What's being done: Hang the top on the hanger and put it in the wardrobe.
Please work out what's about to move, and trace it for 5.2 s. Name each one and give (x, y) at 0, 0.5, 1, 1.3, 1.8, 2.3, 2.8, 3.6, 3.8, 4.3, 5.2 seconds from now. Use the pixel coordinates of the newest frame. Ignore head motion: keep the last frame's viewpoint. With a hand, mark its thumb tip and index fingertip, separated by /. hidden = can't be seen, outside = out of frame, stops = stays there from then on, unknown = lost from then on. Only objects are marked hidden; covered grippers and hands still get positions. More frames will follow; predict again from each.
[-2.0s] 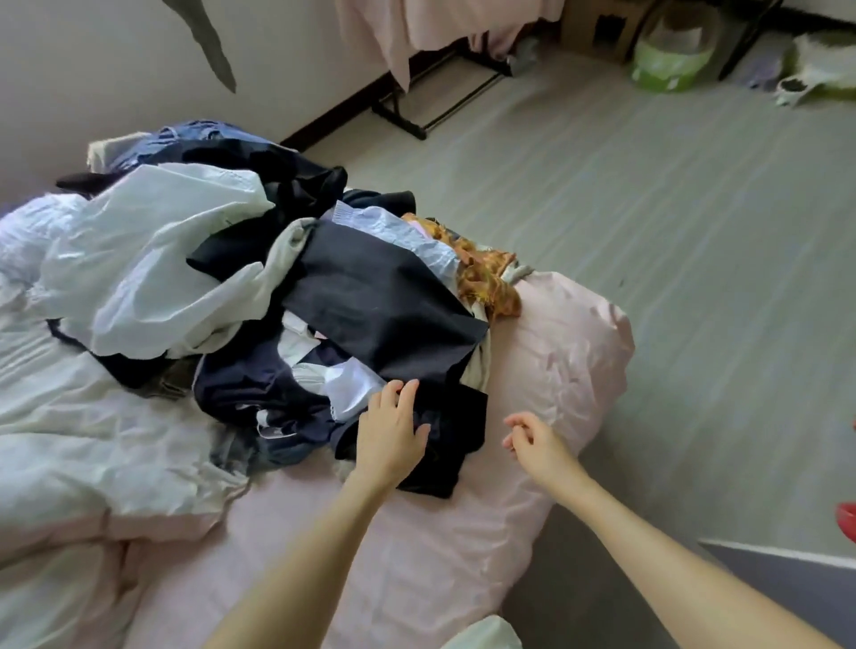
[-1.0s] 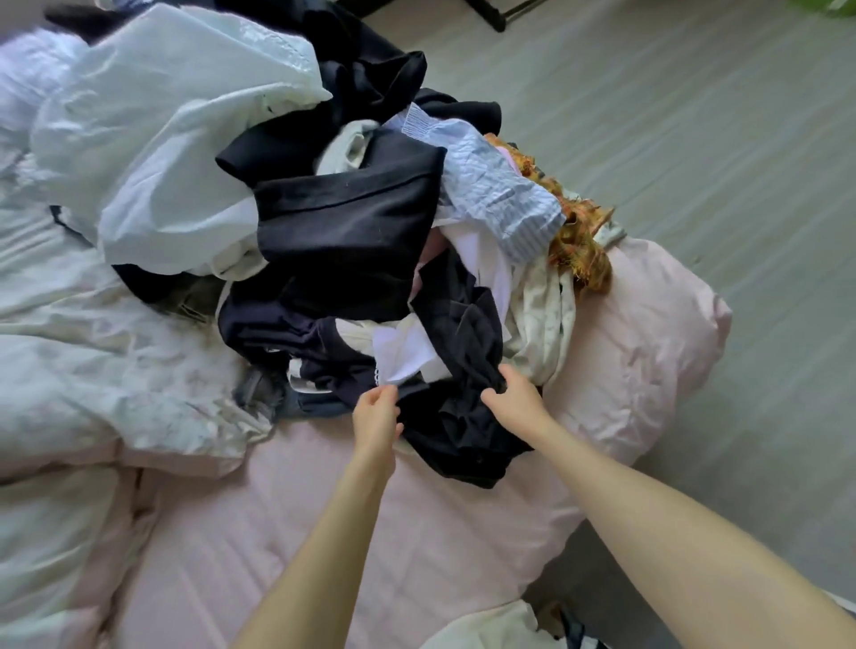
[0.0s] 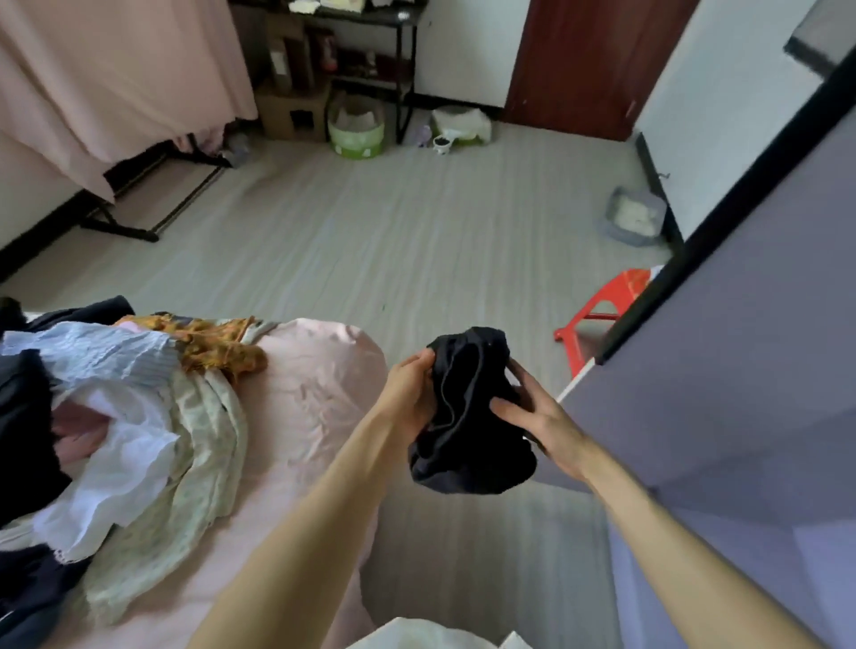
black top: (469, 412) (649, 472) (777, 530) outside outside outside outside (855, 579) outside outside outside
left hand: (439, 351)/(453, 353) (708, 457)/(697, 425) outside/(834, 405) outside outside outside outside outside outside outside outside
right hand: (484, 395)/(490, 353) (775, 447)/(748, 456) outside outside outside outside outside outside outside outside outside

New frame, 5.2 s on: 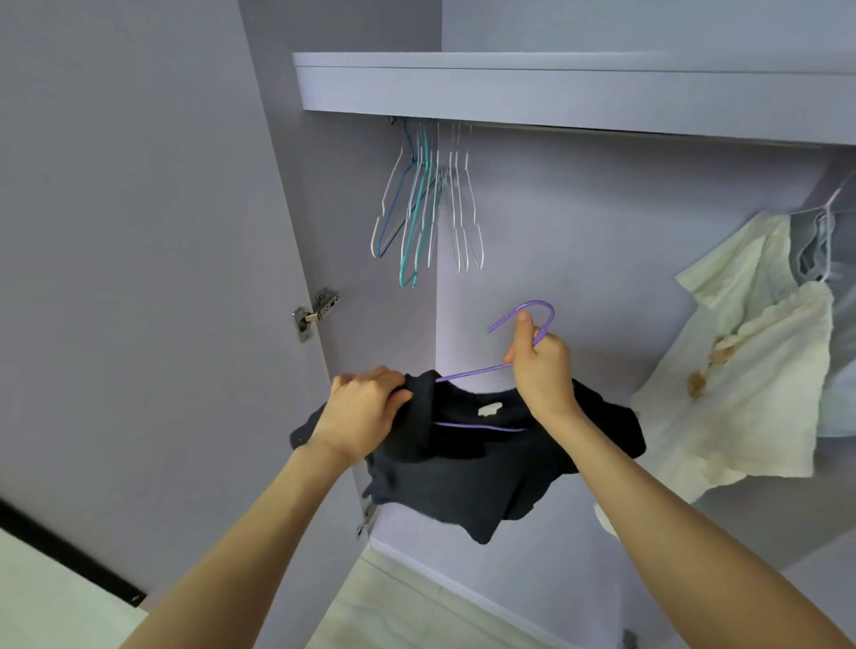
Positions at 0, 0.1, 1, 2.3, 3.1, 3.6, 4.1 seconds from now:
black top: (465, 462) (464, 460) (700, 576) (832, 550) (779, 434) (755, 330) (757, 352)
purple hanger: (498, 388) (499, 384) (687, 418) (837, 368) (842, 266) outside (839, 200)
cream top on a hanger: (742, 361) (742, 361) (742, 361) (681, 346) (615, 336) (626, 348) (646, 342)
left hand: (403, 382)/(401, 382) (403, 377)/(403, 381) (573, 389)/(571, 371) (677, 298)/(689, 284) (636, 322)/(648, 267) (650, 314)/(665, 261) (664, 318)/(673, 265)
right hand: (524, 314)/(507, 362) (512, 319)/(499, 359) (728, 493)/(741, 509) (853, 448)/outside (832, 341)/(831, 355) (830, 259)/(827, 261) (806, 262)/(807, 271)

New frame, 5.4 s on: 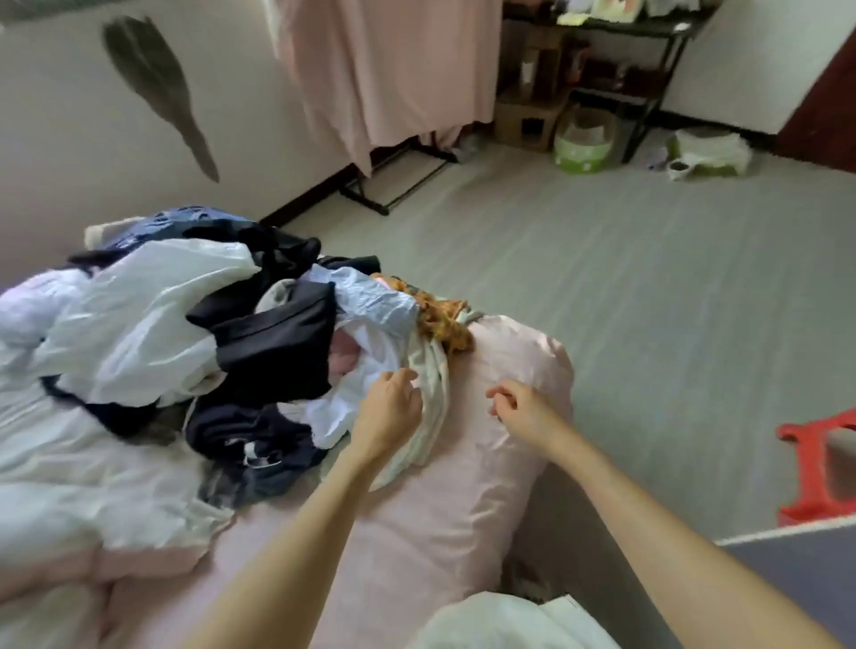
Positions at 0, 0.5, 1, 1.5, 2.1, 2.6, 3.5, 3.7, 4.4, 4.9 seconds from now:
white printed T-shirt: (350, 388) (350, 388) (342, 390) (356, 432) (370, 436) (371, 425) (816, 559) outside hidden outside
left hand: (410, 390)/(413, 380) (282, 448)/(277, 439) (299, 430)/(294, 426) (331, 440)/(312, 449) (341, 425)/(326, 423) (336, 390)/(362, 392) (761, 496)/(752, 501) outside outside outside
right hand: (496, 394)/(483, 398) (353, 408)/(341, 390) (365, 375)/(356, 374) (384, 479)/(363, 484) (385, 407)/(387, 372) (384, 407)/(380, 411) outside outside unknown

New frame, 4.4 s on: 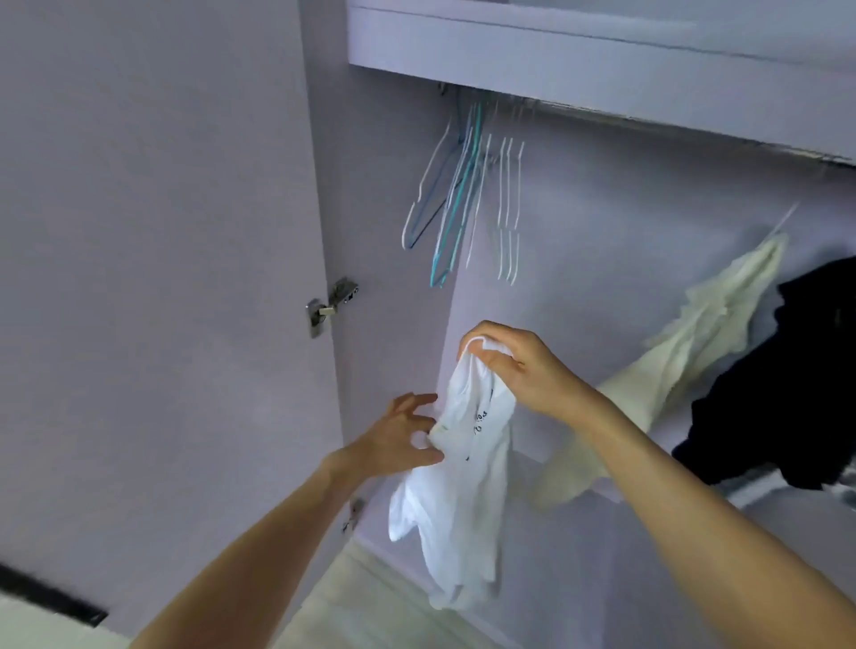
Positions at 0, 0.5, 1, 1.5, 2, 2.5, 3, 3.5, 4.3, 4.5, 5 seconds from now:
white printed T-shirt: (461, 475) (450, 424) (396, 398) (400, 407) (437, 452) (412, 468) (414, 490) (391, 488) (388, 498) (391, 495) (378, 490)
white wire hanger: hidden (511, 212) (511, 212) (544, 213) (591, 284) (590, 414) (545, 426) (551, 350) (507, 321) (517, 321) (513, 301)
left hand: (441, 454)/(444, 430) (421, 353)/(396, 358) (432, 316)/(419, 313) (426, 300)/(411, 291) (436, 340)/(438, 341) (439, 355)/(442, 361) (418, 368)/(426, 375) (398, 356)/(405, 355) (369, 363)/(375, 365) (407, 374)/(411, 380) (385, 374)/(390, 379)
right hand: (467, 343)/(460, 354) (571, 322)/(575, 334) (517, 245)/(506, 258) (542, 246)/(529, 230) (566, 369)/(559, 358) (552, 428)/(549, 449) (593, 427)/(583, 455) (582, 376)/(573, 405) (563, 347)/(548, 378) (561, 351)/(548, 381) (547, 334)/(536, 367)

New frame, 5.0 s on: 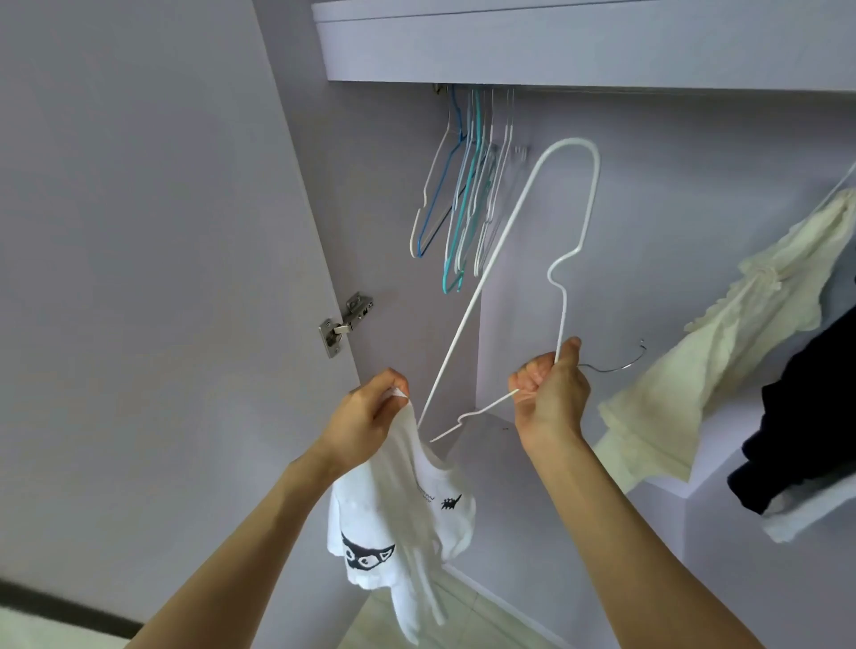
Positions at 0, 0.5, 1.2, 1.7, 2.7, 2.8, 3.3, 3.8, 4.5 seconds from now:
white printed T-shirt: (399, 515) (386, 521) (393, 514) (388, 520) (417, 478) (422, 480) (435, 478) (434, 466) (453, 464)
white wire hanger: (522, 308) (526, 305) (516, 300) (526, 298) (484, 372) (488, 364) (471, 383) (519, 338) (491, 348)
left hand: (399, 393)/(401, 400) (373, 391)/(379, 389) (363, 381)/(371, 384) (372, 387)/(375, 393) (324, 351)/(328, 358) (320, 372)/(325, 379) (372, 374)/(382, 381) (354, 421)/(347, 405) (395, 376)/(377, 383)
right hand: (568, 337)/(556, 376) (582, 337)/(566, 376) (581, 335)/(563, 375) (575, 332)/(559, 373) (532, 346)/(526, 392) (535, 326)/(534, 374) (476, 360)/(501, 386) (537, 294)/(552, 338) (507, 304)/(528, 347)

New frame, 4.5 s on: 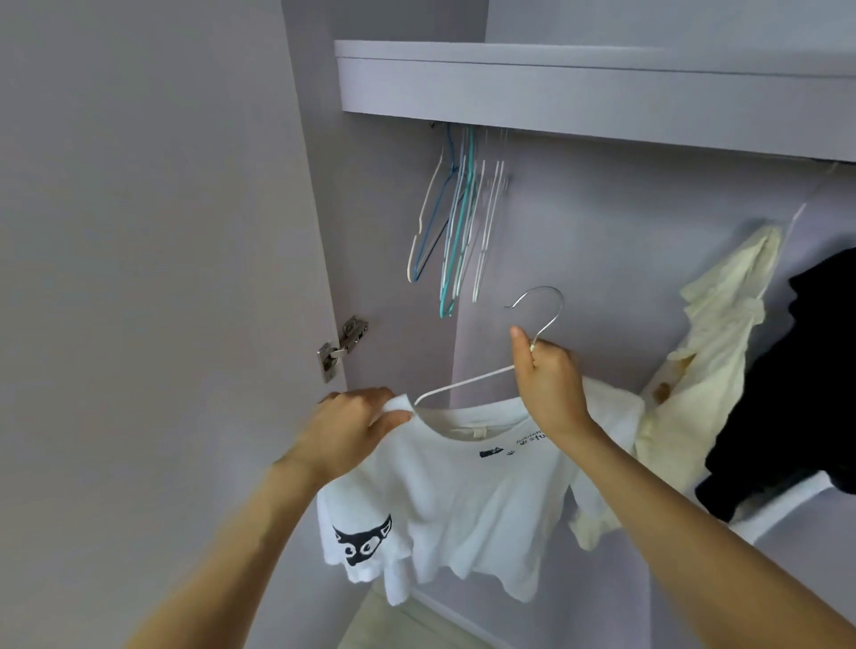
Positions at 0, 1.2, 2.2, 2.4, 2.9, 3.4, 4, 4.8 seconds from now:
white printed T-shirt: (468, 488) (538, 506) (638, 424) (632, 380) (653, 401) (681, 374) hidden hidden
white wire hanger: (506, 372) (564, 388) (729, 234) (745, 210) (738, 218) (747, 227) hidden hidden
left hand: (406, 401)/(386, 408) (445, 382)/(447, 390) (622, 254)/(684, 176) (629, 227)/(702, 125) (629, 224)/(696, 120) (515, 359)/(504, 312) outside unknown
right hand: (515, 329)/(540, 371) (704, 487)/(695, 450) (758, 331)/(749, 349) (752, 292)/(750, 302) (727, 309)/(727, 313) (602, 392)/(592, 380) outside unknown

